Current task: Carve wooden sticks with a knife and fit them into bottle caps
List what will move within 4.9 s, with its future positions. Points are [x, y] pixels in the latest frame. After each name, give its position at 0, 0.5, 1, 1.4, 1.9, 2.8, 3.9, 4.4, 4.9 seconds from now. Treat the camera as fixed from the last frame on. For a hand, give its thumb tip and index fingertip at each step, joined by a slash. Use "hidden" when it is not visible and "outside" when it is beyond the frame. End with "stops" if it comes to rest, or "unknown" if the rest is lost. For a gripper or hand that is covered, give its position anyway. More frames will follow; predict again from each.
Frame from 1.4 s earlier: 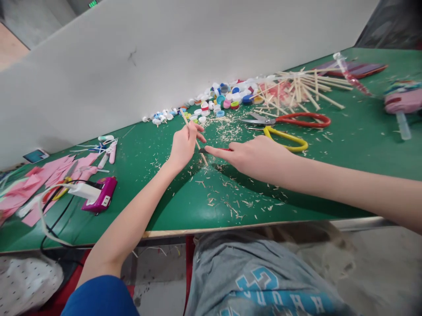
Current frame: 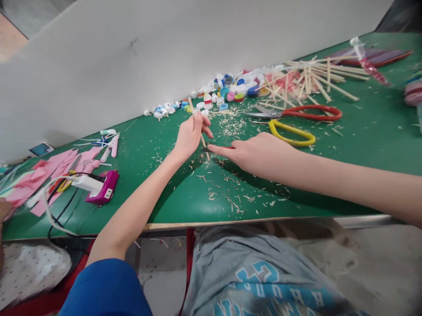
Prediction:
left hand: [203, 107]/[210, 127] [196, 108]/[205, 127] [201, 110]/[209, 126] [204, 111]/[211, 127] [204, 111]/[209, 127] [205, 109]/[215, 126] [209, 116]/[201, 134] [203, 113]/[199, 133] [203, 114]/[199, 134]

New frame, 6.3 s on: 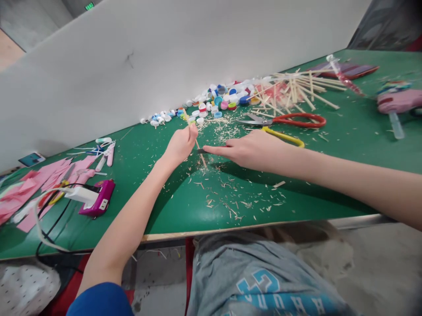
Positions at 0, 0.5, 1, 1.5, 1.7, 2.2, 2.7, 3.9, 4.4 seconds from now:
red utility knife: [225, 148] [222, 151] [224, 157] [224, 151] [220, 152] [222, 160] [223, 151] [227, 153] [223, 152]
right hand: [232, 149]/[205, 148] [230, 153]/[204, 152] [231, 160]/[206, 159] [231, 155]/[204, 151] [228, 155]/[201, 152] [229, 165]/[205, 163] [234, 152]/[202, 150] [233, 160]/[207, 157] [232, 156]/[203, 152]

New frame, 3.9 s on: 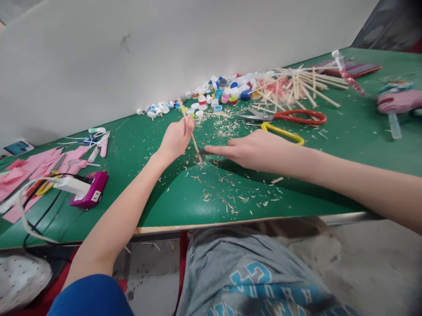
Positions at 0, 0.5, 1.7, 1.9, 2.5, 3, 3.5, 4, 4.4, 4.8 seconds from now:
red utility knife: [226, 147] [223, 146] [223, 147] [218, 147] [218, 155] [220, 146] [224, 156] [223, 148] [221, 152] [222, 148]
right hand: [233, 155]/[206, 151] [231, 151]/[202, 146] [232, 150]/[202, 145] [226, 151]/[198, 146] [227, 157]/[199, 155] [229, 151]/[200, 145] [229, 158]/[204, 156] [230, 153]/[202, 147] [229, 156]/[201, 152] [230, 152]/[202, 147]

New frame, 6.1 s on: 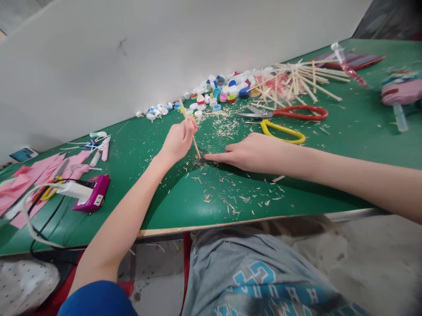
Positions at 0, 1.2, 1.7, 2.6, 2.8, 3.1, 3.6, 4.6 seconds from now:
right hand: [226, 159]/[205, 157] [230, 156]/[201, 155] [228, 155]/[200, 152] [229, 154]/[200, 152] [229, 153]/[201, 151] [228, 154]/[200, 151] [229, 156]/[201, 154] [230, 151]/[202, 147]

